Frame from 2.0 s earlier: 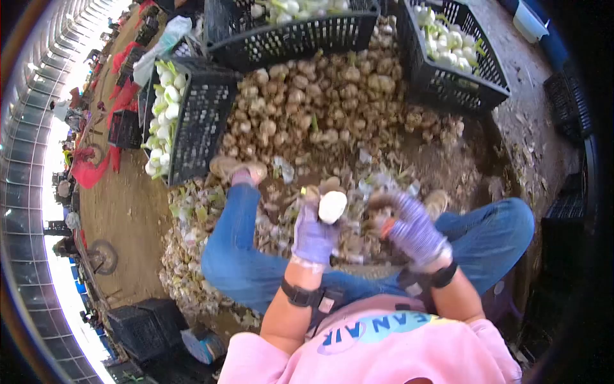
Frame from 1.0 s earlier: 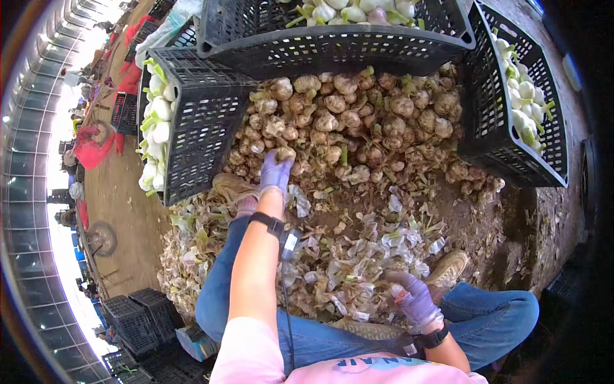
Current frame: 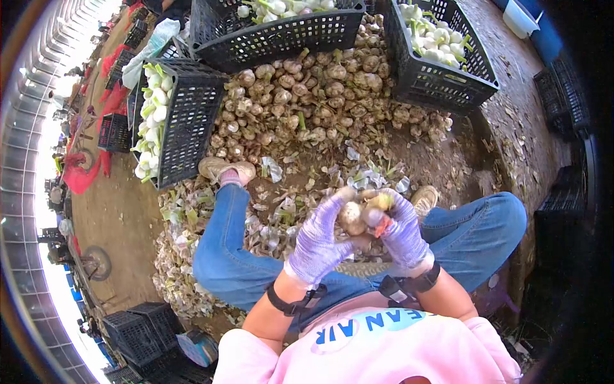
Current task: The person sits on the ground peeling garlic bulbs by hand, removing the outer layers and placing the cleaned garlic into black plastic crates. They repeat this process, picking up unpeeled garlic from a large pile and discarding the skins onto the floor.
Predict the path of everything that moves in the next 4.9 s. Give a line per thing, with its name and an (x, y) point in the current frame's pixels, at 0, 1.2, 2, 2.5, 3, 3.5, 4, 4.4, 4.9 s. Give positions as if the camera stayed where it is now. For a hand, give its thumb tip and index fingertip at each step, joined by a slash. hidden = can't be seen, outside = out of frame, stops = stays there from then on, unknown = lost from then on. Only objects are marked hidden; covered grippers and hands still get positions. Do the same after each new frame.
garlic bulb: (353, 217) (351, 217) (324, 208) (332, 211) (341, 214) (338, 211) (339, 211) (337, 220) (338, 211)
left hand: (369, 241)/(347, 194) (333, 211)/(339, 193) (333, 234)/(309, 183) (350, 239)/(314, 189) (341, 240)/(327, 192) (335, 232)/(326, 190) (346, 236)/(330, 196) (341, 240)/(325, 189) (339, 234)/(325, 192)
right hand: (370, 208)/(366, 198) (372, 213)/(360, 208) (366, 213)/(364, 183) (357, 220)/(355, 194) (366, 208)/(362, 202) (361, 210)/(359, 206) (357, 222)/(359, 212) (368, 205)/(367, 202) (360, 226)/(361, 204)

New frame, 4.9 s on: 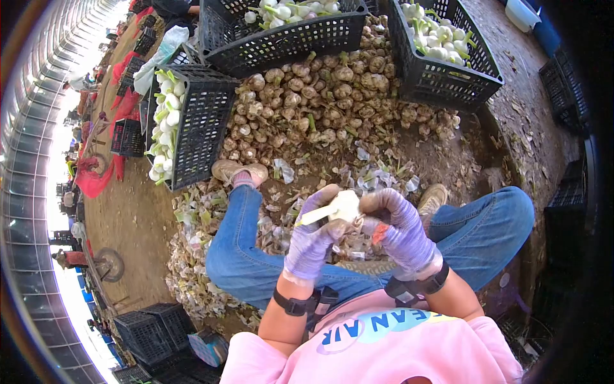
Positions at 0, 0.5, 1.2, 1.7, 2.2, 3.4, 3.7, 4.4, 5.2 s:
garlic bulb: hidden hidden hidden hidden hidden hidden (297, 107) (350, 170) (343, 211)
left hand: (345, 227)/(332, 188) (339, 225)/(326, 191) (321, 225)/(318, 193) (323, 228)/(322, 197) (349, 230)/(340, 210) (381, 119)/(374, 105) (305, 104)/(292, 95) (361, 172)/(351, 143) (344, 228)/(342, 191)
right hand: (365, 220)/(366, 199) (361, 226)/(363, 205) (378, 200)/(377, 187) (382, 196)/(378, 184) (377, 202)/(377, 198) (389, 177)/(377, 179) (377, 183)/(372, 179) (377, 163)/(374, 150) (377, 227)/(369, 217)

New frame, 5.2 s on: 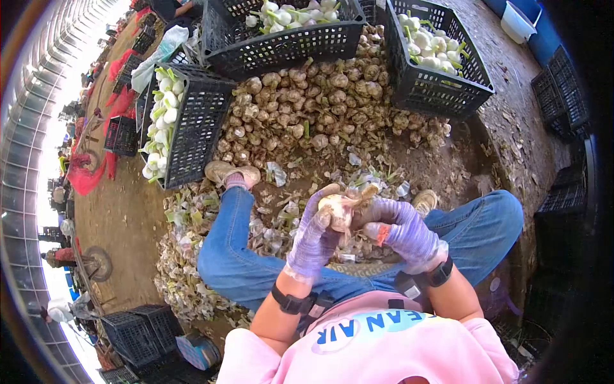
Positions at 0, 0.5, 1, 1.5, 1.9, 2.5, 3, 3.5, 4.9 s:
garlic bulb: (336, 210) (350, 218) (347, 222) (346, 205) (327, 208) (318, 199) (455, 59) stops
garlic bulb: hidden hidden hidden hidden hidden hidden hidden (340, 164) (354, 211)
left hand: (339, 222)/(336, 189) (354, 228)/(349, 201) (328, 203)/(340, 194) (330, 205)/(340, 190) (296, 198)/(311, 190) (302, 184)/(314, 179) (358, 131)/(354, 124) (347, 172)/(339, 161) (340, 200)/(348, 191)
right hand: (370, 223)/(362, 214) (369, 211)/(361, 203) (382, 209)/(359, 199) (394, 202)/(362, 197) (455, 174)/(440, 154) (354, 227)/(349, 218) (365, 202)/(363, 198) (369, 190)/(367, 188) (378, 209)/(368, 199)

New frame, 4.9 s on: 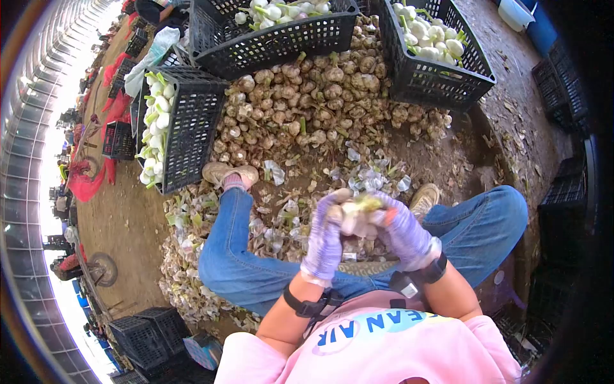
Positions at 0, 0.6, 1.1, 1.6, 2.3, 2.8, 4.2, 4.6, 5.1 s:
garlic bulb: (351, 216) (348, 212) (348, 212) (338, 220) (339, 195) hidden hidden hidden hidden
left hand: (336, 207)/(346, 195) (351, 231)/(339, 191) (357, 230)/(344, 196) (323, 221)/(323, 206) (322, 189)/(323, 181) (284, 119)/(278, 112) (351, 236)/(337, 198) (346, 234)/(337, 199) (320, 204)/(344, 201)
right hand: (376, 214)/(367, 202) (374, 203)/(372, 182) (364, 220)/(366, 209) (388, 194)/(388, 191) (379, 176)/(379, 174) (360, 197)/(360, 189) (364, 208)/(357, 198) (362, 218)/(357, 205) (363, 219)/(357, 205)

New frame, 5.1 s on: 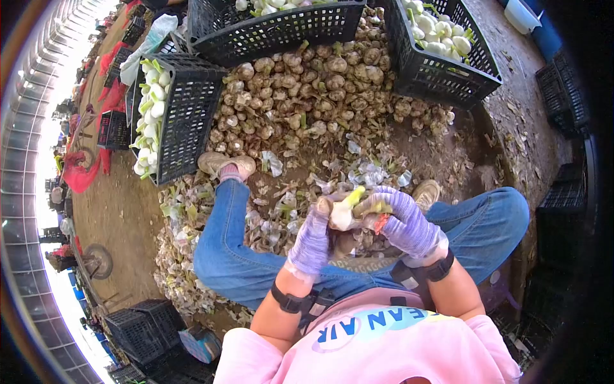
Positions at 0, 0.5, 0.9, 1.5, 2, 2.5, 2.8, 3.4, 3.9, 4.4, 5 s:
garlic bulb: (342, 215) (345, 209) (347, 212) (346, 204) (355, 209) (351, 212) (355, 220) (351, 213) (348, 218) (350, 218) (346, 213)
left hand: (324, 201)/(348, 198) (333, 217)/(343, 190) (365, 236)/(342, 191) (343, 222)/(337, 188) (346, 218)/(341, 197) (348, 225)/(356, 206) (347, 226)/(345, 210) (347, 228)/(348, 209) (338, 217)/(334, 203) (342, 221)/(341, 205) (327, 214)/(328, 193)
right hand: (368, 218)/(362, 202) (387, 184)/(378, 184) (366, 218)/(363, 199) (367, 208)/(364, 199) (380, 193)/(378, 192) (365, 222)/(362, 203) (369, 208)/(365, 200) (363, 226)/(359, 208) (370, 212)/(366, 202) (358, 228)/(359, 217) (378, 203)/(369, 190)

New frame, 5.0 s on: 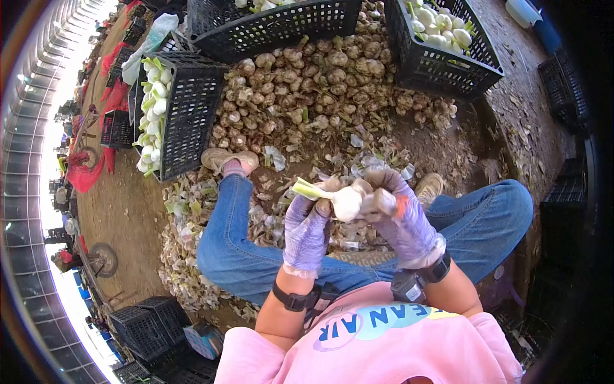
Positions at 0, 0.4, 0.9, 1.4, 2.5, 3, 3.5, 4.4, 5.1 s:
garlic bulb: (346, 204) (341, 210) (341, 211) (344, 220) (333, 178) hidden hidden hidden hidden
garlic bulb: hidden hidden hidden hidden hidden hidden (314, 138) (346, 207) (341, 211)
left hand: (327, 204)/(328, 184) (322, 197)/(339, 187) (327, 208)/(333, 187) (337, 208)/(343, 197) (315, 159)/(330, 162) (285, 116)/(275, 111) (314, 134)/(311, 129) (362, 230)/(343, 190) (325, 190)/(349, 196)
right hand: (378, 194)/(370, 181) (356, 224)/(355, 214) (364, 213)/(361, 194) (364, 230)/(357, 210) (347, 226)/(345, 224) (360, 193)/(360, 194) (369, 180)/(365, 178) (367, 202)/(358, 196) (364, 215)/(359, 199)

